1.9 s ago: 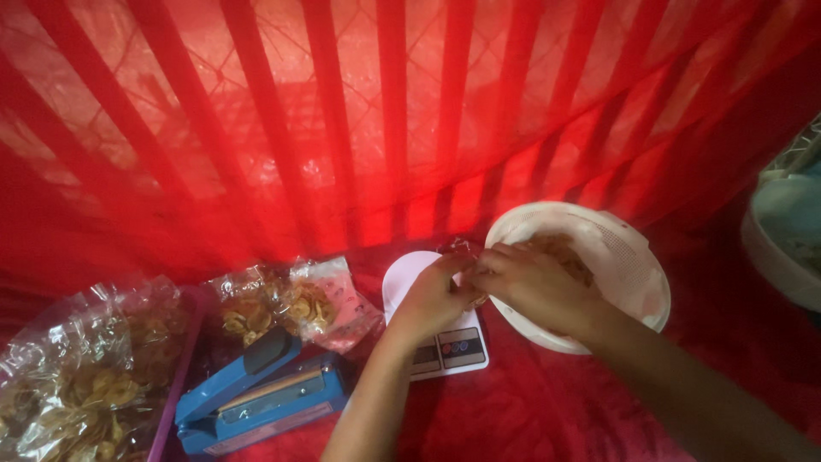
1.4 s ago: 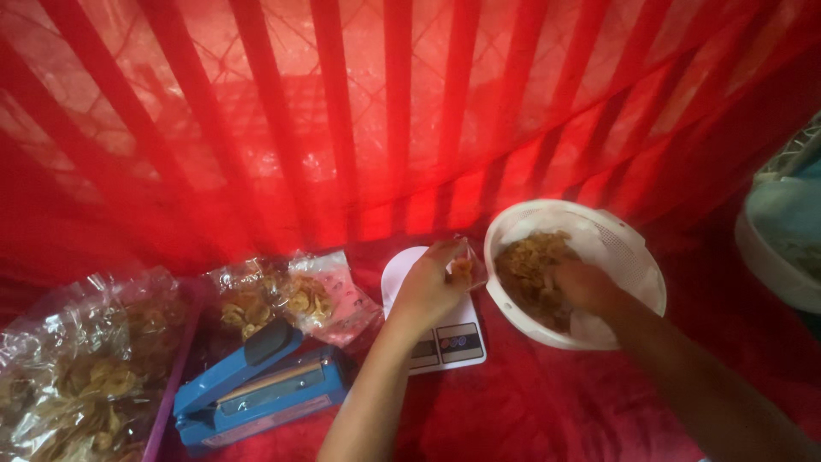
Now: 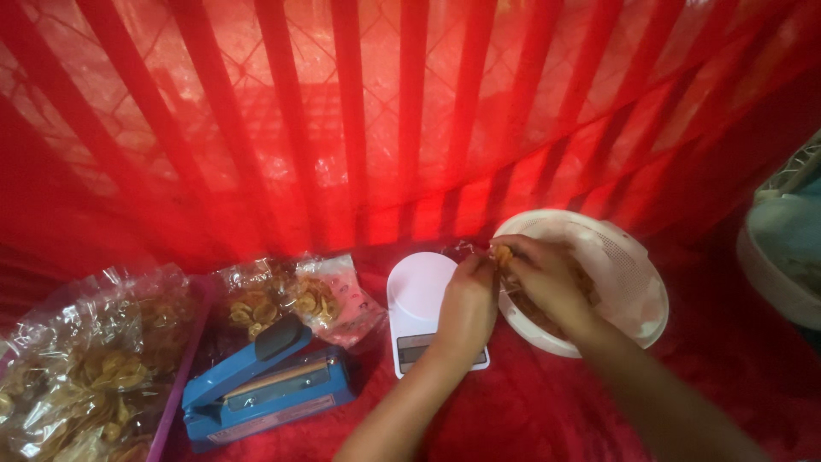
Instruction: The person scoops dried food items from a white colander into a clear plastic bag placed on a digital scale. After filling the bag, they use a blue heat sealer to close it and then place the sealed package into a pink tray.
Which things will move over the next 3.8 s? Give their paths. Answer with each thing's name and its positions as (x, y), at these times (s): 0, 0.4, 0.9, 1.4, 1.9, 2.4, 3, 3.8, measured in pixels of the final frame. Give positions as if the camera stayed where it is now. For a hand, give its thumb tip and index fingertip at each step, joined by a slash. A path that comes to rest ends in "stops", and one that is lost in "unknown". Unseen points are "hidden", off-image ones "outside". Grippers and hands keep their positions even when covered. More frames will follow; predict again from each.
small clear plastic bag of chips: (491, 272) (494, 273) (494, 272) (496, 276) (484, 287) (471, 281) (462, 275) (454, 257)
left hand: (495, 272)/(497, 263) (495, 270)/(495, 261) (492, 267)/(495, 256) (486, 268)/(491, 261) (485, 267)/(492, 261) (470, 276)/(477, 265) (469, 284)/(473, 249) (434, 265)/(450, 253)
right hand: (502, 258)/(486, 245) (507, 259)/(490, 244) (503, 257)/(486, 243) (512, 250)/(497, 239) (499, 257)/(495, 259) (478, 258)/(471, 245) (482, 249)/(477, 243) (474, 266)/(469, 266)

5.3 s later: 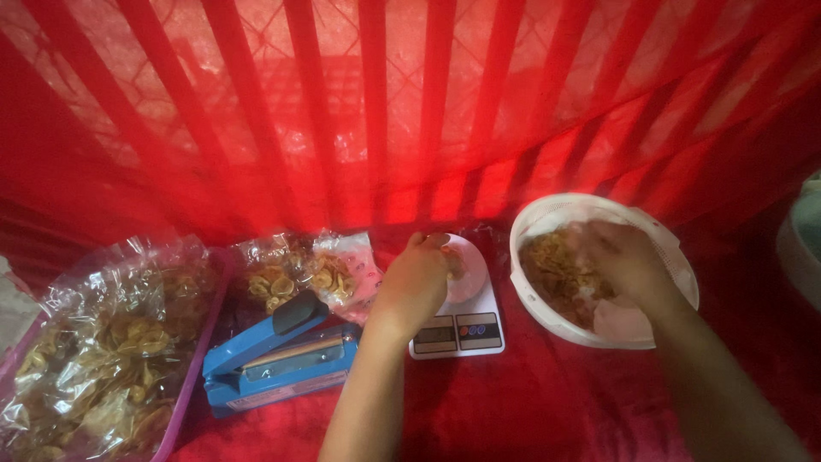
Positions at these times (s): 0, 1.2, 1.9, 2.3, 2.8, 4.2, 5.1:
small clear plastic bag of chips: (453, 263) (457, 259) (456, 251) (448, 264) (448, 263) (453, 267) (469, 258)
left hand: (441, 274)/(459, 276) (457, 254)/(456, 248) (450, 245)/(465, 242) (445, 272)/(453, 270) (432, 269)/(452, 272) (414, 268)/(418, 259) (457, 252)/(458, 248)
right hand: (580, 231)/(572, 246) (516, 261)/(512, 256) (475, 265)/(464, 242) (516, 267)/(511, 257) (604, 231)/(603, 215) (482, 266)/(483, 265) (498, 243)/(490, 233)

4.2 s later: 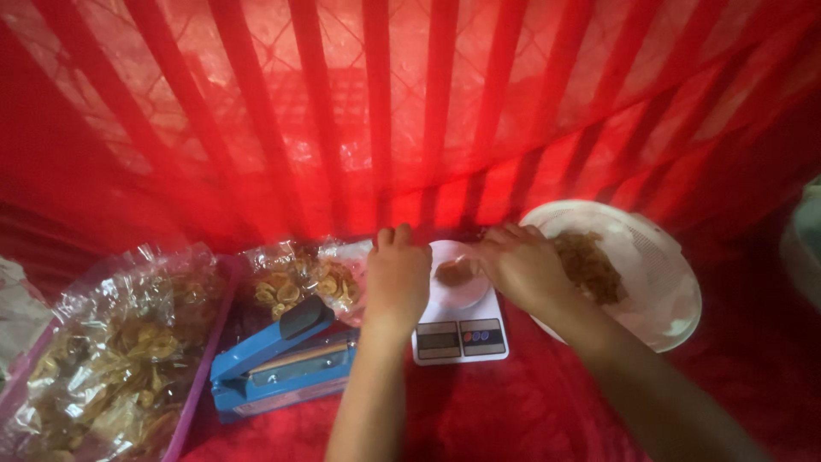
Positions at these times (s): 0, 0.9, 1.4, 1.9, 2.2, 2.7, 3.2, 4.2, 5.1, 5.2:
small clear plastic bag of chips: (455, 271) (471, 261) (444, 235) (460, 231) (457, 236) (456, 230) (468, 224) (465, 230) (464, 238) (465, 239)
left hand: (417, 272)/(421, 263) (459, 255)/(460, 251) (423, 202)/(404, 174) (433, 209)/(443, 215) (436, 210)/(445, 207) (430, 204)/(439, 201) (440, 209)/(455, 216) (446, 208)/(457, 208) (435, 206)/(446, 206) (436, 206)/(446, 205)
right hand: (484, 270)/(485, 269) (499, 246)/(491, 237) (470, 214)/(463, 205) (502, 202)/(484, 210) (485, 212)/(476, 211) (487, 214)/(474, 216) (507, 203)/(493, 198) (492, 211)/(481, 204) stops

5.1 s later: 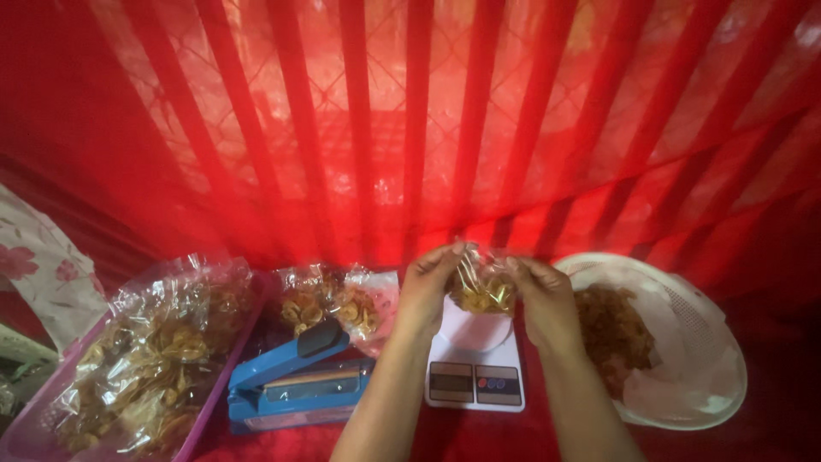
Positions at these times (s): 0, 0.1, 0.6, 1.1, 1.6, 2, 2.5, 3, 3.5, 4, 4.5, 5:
small clear plastic bag of chips: (484, 282) (484, 283) (488, 284) (494, 278) (516, 267) (518, 271) (487, 282) (483, 277) (485, 283) (481, 278) (493, 282) (472, 291)
left hand: (457, 248)/(469, 249) (458, 248)/(468, 248) (456, 246)/(461, 247) (464, 254)/(475, 260) (493, 302)/(490, 262) (493, 313)/(495, 279) (464, 256)/(474, 257) (455, 249)/(466, 252) (459, 253)/(469, 255) (456, 251)/(464, 255) (481, 297)/(464, 254) (454, 266)/(449, 251)
right hand: (513, 260)/(501, 256) (514, 260)/(504, 257) (512, 262)/(503, 256) (531, 254)/(516, 255) (552, 247)/(541, 243) (555, 246)/(545, 246) (527, 256)/(516, 252) (519, 257)/(510, 255) (523, 257)/(513, 254) (515, 261)/(506, 258) (514, 263)/(502, 260) (499, 272)/(488, 267)

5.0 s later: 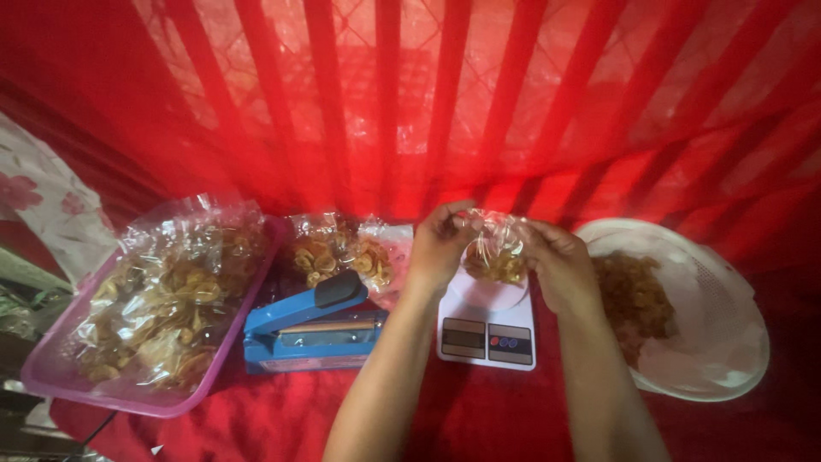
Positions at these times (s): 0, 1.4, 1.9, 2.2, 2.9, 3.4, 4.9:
small clear plastic bag of chips: (495, 250) (319, 329) (316, 335) (315, 334) (311, 290) stops
left hand: (478, 222)/(473, 206) (309, 349)/(302, 331) (313, 343)/(299, 338) (315, 343)/(299, 339) (316, 345)/(298, 341) (301, 355)/(291, 352) (315, 335)/(325, 344)
right hand: (527, 231)/(514, 225) (356, 333)/(327, 328) (350, 344)/(326, 332) (353, 345)/(328, 321) (347, 317)/(331, 298) (357, 321)/(343, 305) (362, 318)/(346, 301)

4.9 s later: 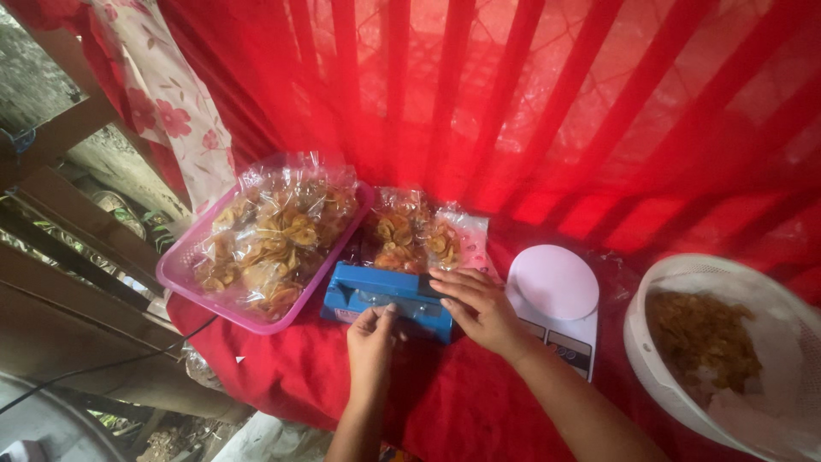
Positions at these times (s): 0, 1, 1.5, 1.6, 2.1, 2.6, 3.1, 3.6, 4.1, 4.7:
small clear plastic bag of chips: (396, 262) (396, 258) (397, 262) (397, 263) (397, 264) (399, 262) (397, 261) (401, 262) (416, 287) (570, 263)
left hand: (390, 306)/(396, 317) (393, 301)/(399, 310) (392, 301)/(397, 312) (391, 302)/(397, 313) (392, 301)/(399, 315) (394, 303)/(400, 311) (394, 303)/(401, 311) (397, 302)/(402, 310) (406, 291)/(417, 296) (537, 225)/(532, 215)
right hand: (443, 302)/(432, 282) (435, 282)/(416, 267) (444, 306)/(428, 288) (443, 306)/(428, 288) (438, 306)/(429, 287) (440, 304)/(430, 286) (441, 305)/(430, 288) (441, 300)/(430, 283) (437, 277)/(431, 234) (564, 276)/(555, 257)

